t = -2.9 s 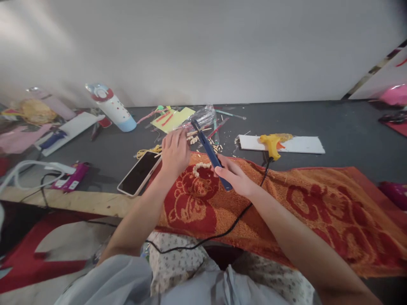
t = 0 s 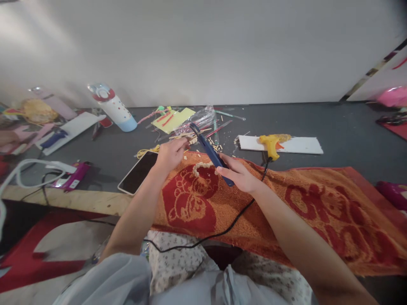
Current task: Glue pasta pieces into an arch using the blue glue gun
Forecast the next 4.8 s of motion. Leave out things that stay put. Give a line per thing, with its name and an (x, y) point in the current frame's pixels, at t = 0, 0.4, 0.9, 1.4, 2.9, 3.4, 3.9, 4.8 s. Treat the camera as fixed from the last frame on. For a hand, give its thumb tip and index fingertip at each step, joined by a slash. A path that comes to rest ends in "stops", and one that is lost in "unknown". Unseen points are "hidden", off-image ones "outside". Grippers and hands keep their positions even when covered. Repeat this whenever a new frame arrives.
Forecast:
thin wooden stick: (188, 140) (189, 138) (184, 139) (184, 140) (188, 138) (190, 137) (189, 140) (179, 142)
left hand: (184, 144)/(188, 150) (191, 142)/(190, 139) (218, 159)/(218, 152) (218, 160)/(217, 156) (184, 141)/(187, 138) (186, 143)/(191, 141) (186, 144)/(191, 144) (191, 148)/(188, 137)
right hand: (215, 167)/(211, 163) (215, 164)/(210, 159) (216, 167)/(205, 153) (215, 167)/(205, 157) unknown

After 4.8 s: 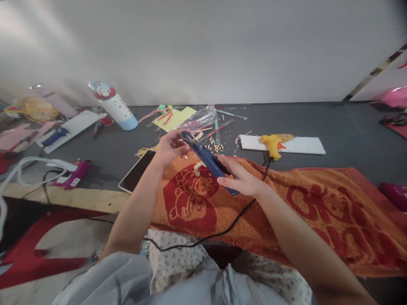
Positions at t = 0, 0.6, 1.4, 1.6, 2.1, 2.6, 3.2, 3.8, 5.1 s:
left hand: (192, 148)/(189, 137) (195, 142)/(189, 149) (191, 142)/(185, 145) (192, 142)/(185, 145) (192, 142)/(186, 147) (191, 142)/(190, 149) (191, 142)/(191, 152) (188, 144)/(186, 152) (192, 142)/(185, 150)
right hand: (215, 179)/(207, 157) (216, 176)/(211, 155) (215, 176)/(210, 155) (216, 176)/(210, 154) (216, 174)/(211, 156) (218, 172)/(210, 154) (216, 171)/(208, 156) (216, 171)/(206, 158) (218, 163)/(218, 173)

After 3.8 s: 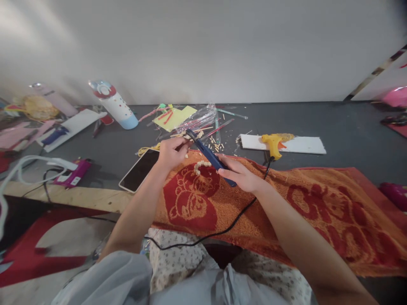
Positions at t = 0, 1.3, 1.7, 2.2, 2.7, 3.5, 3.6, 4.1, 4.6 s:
blue-handled cutting pliers: (209, 155) (207, 152) (209, 152) (206, 162) (223, 144) (238, 140) stops
thin wooden stick: (182, 144) (182, 144) (180, 139) (174, 138) hidden hidden hidden hidden (177, 137)
left hand: (189, 143)/(186, 151) (192, 141)/(186, 149) (187, 137)/(182, 143) (179, 133)/(176, 140) (186, 141)/(184, 144) unknown
right hand: (216, 170)/(207, 157) (219, 162)/(219, 172) (219, 164)/(215, 162) (215, 178)/(215, 158) (224, 156)/(228, 158) (242, 140)/(235, 150) (241, 140)/(235, 151) stops

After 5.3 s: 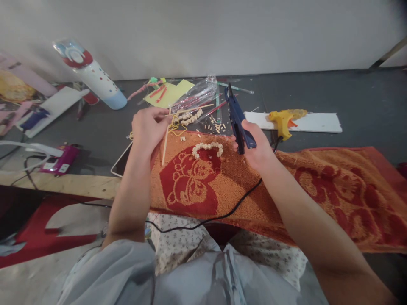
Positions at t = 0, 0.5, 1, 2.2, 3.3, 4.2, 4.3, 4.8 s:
blue-handled cutting pliers: (237, 119) (238, 119) (238, 118) (239, 119) (238, 118) (225, 123) (218, 129) (206, 137)
thin wooden stick: (166, 139) (171, 163) (175, 163) (174, 165) (170, 172) (170, 148) stops
left hand: (170, 118)/(168, 112) (179, 144)/(175, 146) (182, 143)/(176, 148) (180, 142)/(177, 143) (181, 141)/(177, 143) (174, 121)/(172, 122) (173, 118)/(172, 119) (178, 118)/(177, 119)
right hand: (242, 118)/(239, 131) (242, 118)/(238, 131) (243, 115)/(238, 131) (242, 117)/(238, 131) (240, 118)/(237, 133) (225, 136)/(224, 137) (219, 145)/(217, 137) (212, 159)/(209, 137)

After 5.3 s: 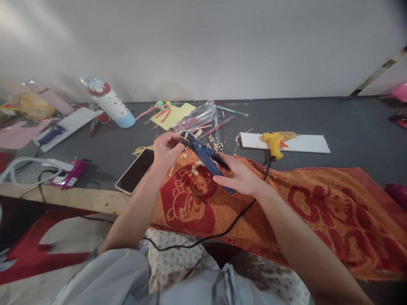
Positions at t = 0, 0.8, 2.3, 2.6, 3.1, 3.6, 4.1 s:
blue-handled cutting pliers: (206, 158) (207, 153) (207, 152) (205, 150) (205, 150) (206, 150) (207, 144)
thin wooden stick: (173, 164) (178, 139) (181, 142) (181, 142) (180, 142) (182, 142) (178, 140)
left hand: (183, 144)/(183, 143) (187, 138)/(171, 138) (185, 141)/(184, 149) (186, 140)/(185, 148) (185, 141)/(187, 148) (185, 142)/(188, 146) (209, 152)/(206, 152)
right hand: (211, 177)/(209, 157) (214, 169)/(210, 161) (218, 164)/(209, 156) (216, 164)/(208, 155) (216, 165)/(208, 156) (216, 165)/(207, 158) (215, 161)/(207, 155)

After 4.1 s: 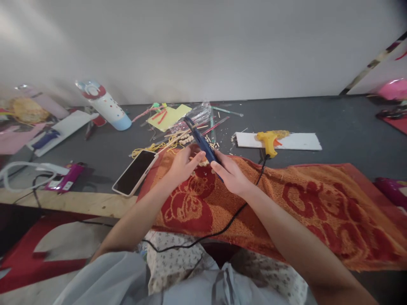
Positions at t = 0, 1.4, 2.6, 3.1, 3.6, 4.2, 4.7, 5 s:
blue-handled cutting pliers: (203, 145) (198, 147) (206, 148) (205, 151) (203, 154) (205, 153) stops
left hand: (204, 152)/(202, 152) (209, 160)/(208, 142) (184, 141)/(185, 140) (180, 142)/(183, 145) (182, 143)/(180, 148) (181, 143)/(181, 149) (181, 143)/(183, 147) (182, 145)/(186, 145)
right hand: (211, 161)/(203, 155) (207, 166)/(199, 153) (208, 166)/(211, 158) (208, 170)/(207, 161) (207, 176)/(205, 158) (209, 174)/(208, 157) (210, 172)/(210, 157) (212, 171)/(211, 159)

